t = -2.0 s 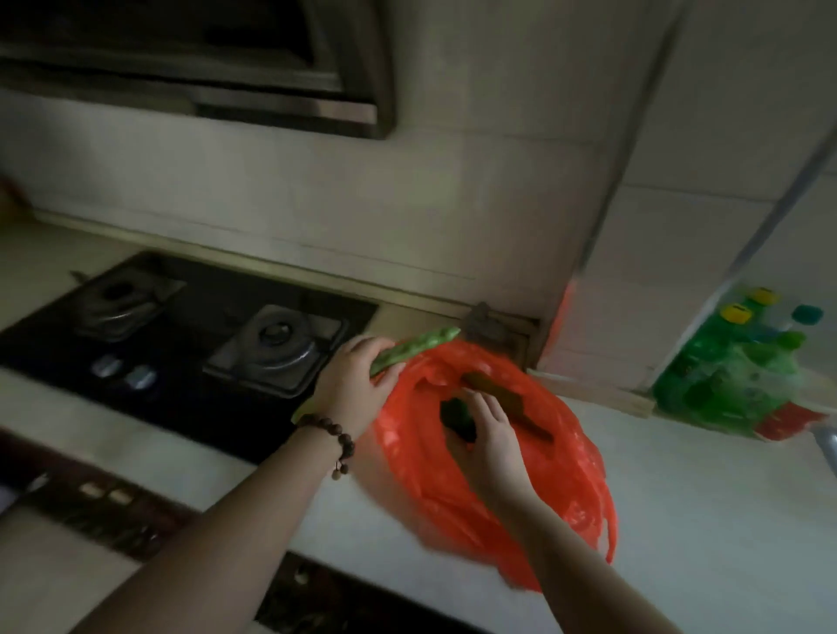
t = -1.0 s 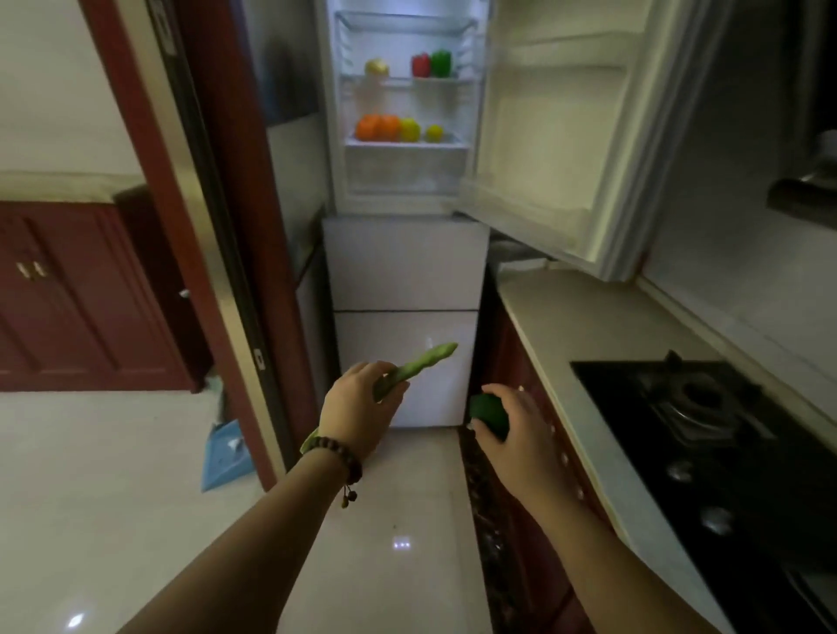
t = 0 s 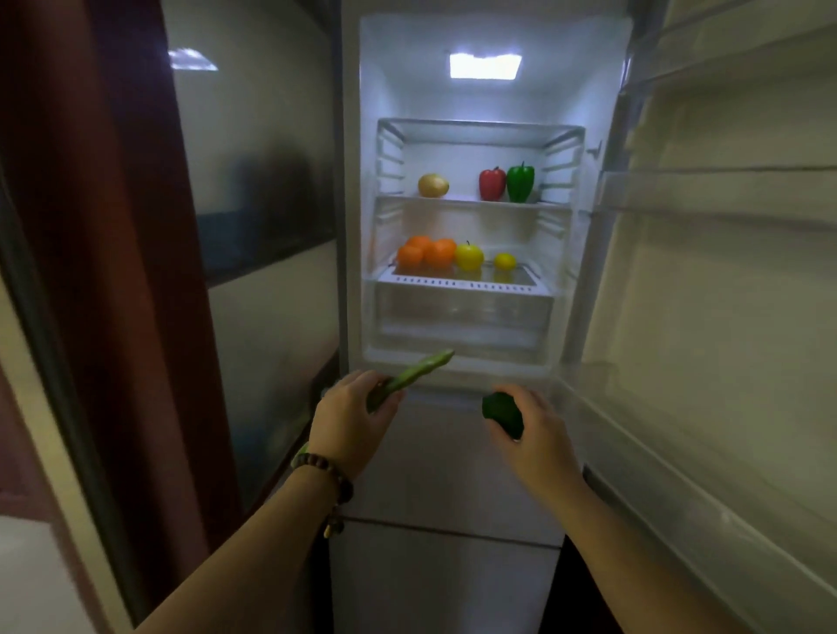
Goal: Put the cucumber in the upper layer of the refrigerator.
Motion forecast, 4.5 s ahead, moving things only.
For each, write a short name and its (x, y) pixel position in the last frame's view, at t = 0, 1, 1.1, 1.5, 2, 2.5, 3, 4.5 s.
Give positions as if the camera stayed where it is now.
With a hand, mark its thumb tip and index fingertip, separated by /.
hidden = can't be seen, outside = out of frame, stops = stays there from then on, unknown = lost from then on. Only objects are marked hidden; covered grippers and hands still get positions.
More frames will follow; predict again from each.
thin light-green cucumber: (387, 388) (427, 254) (429, 254) (421, 244) (442, 176) (509, 182) (495, 199) (475, 191)
dark green lime: (504, 412) (497, 260) stops
left hand: (399, 392)/(394, 382) (435, 255)/(435, 252) (439, 256)/(437, 252) (433, 244)/(433, 237) (454, 175)/(450, 168) (514, 185)/(510, 184) (471, 196)/(471, 199) (533, 276)/(537, 259)
right hand: (487, 421)/(494, 389) (493, 267)/(502, 255) (492, 266)/(500, 254) (496, 267)/(503, 254) (498, 200)/(512, 195) (504, 204)/(508, 203) (508, 208)/(509, 202) (545, 279)/(553, 254)

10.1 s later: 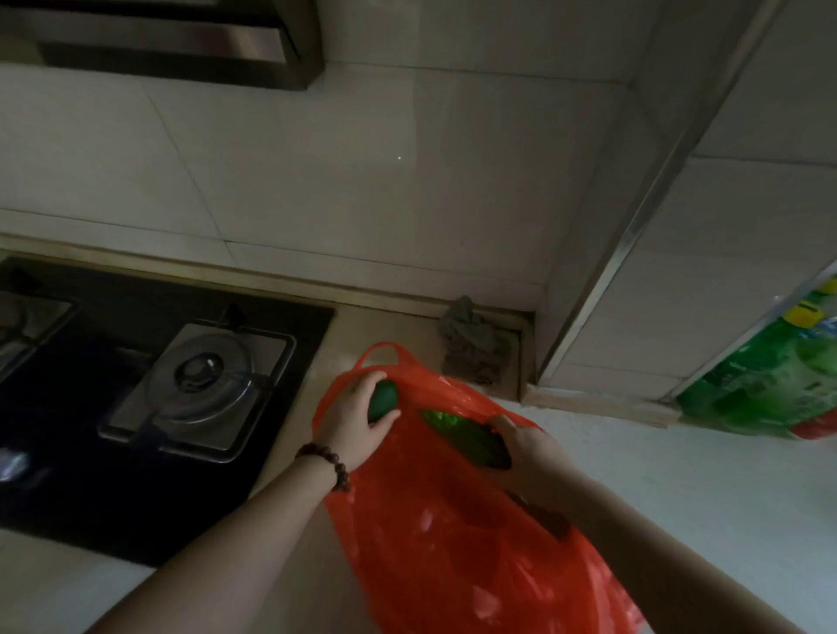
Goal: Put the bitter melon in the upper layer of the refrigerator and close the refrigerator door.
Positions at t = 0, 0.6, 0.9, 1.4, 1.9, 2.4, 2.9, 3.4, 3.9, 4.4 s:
dark green lime: (381, 400) (395, 364) (328, 347) outside hidden hidden hidden hidden hidden hidden
large green bitter melon: (494, 457) (517, 377) (458, 309) outside hidden hidden hidden hidden hidden hidden
left hand: (398, 408)/(387, 371) (411, 378)/(404, 339) (358, 361)/(332, 316) outside unknown
right hand: (477, 461)/(483, 419) (508, 393)/(519, 328) (448, 322)/(463, 251) outside unknown

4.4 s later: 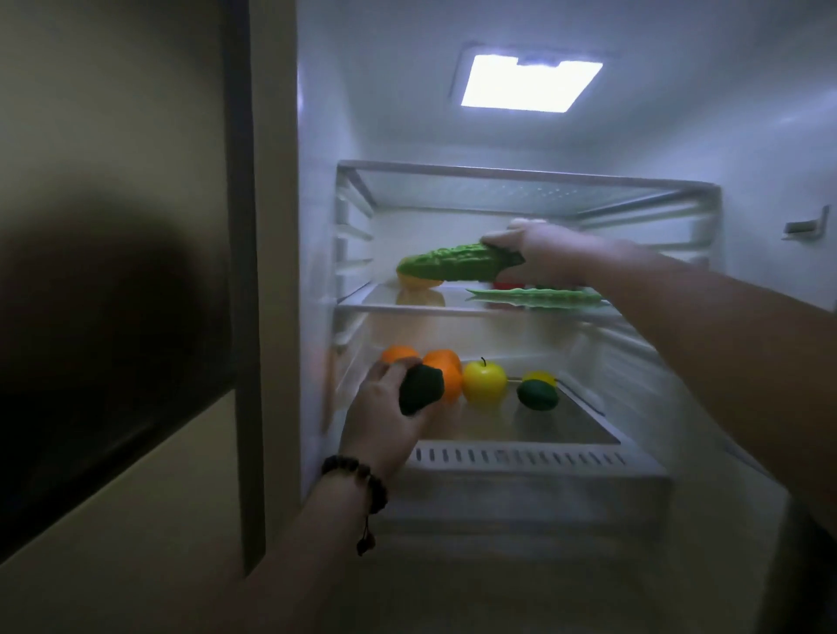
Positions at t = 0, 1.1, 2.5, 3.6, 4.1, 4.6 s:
dark green lime: (420, 388) (509, 398) (542, 385) (604, 446) stops
large green bitter melon: (504, 264) (500, 284) (510, 284) stops
left hand: (440, 397)/(423, 356) (518, 412)/(509, 378) (552, 402)/(539, 363) outside unknown
right hand: (495, 273)/(478, 235) (588, 292)/(592, 293) (581, 305)/(584, 316) outside unknown

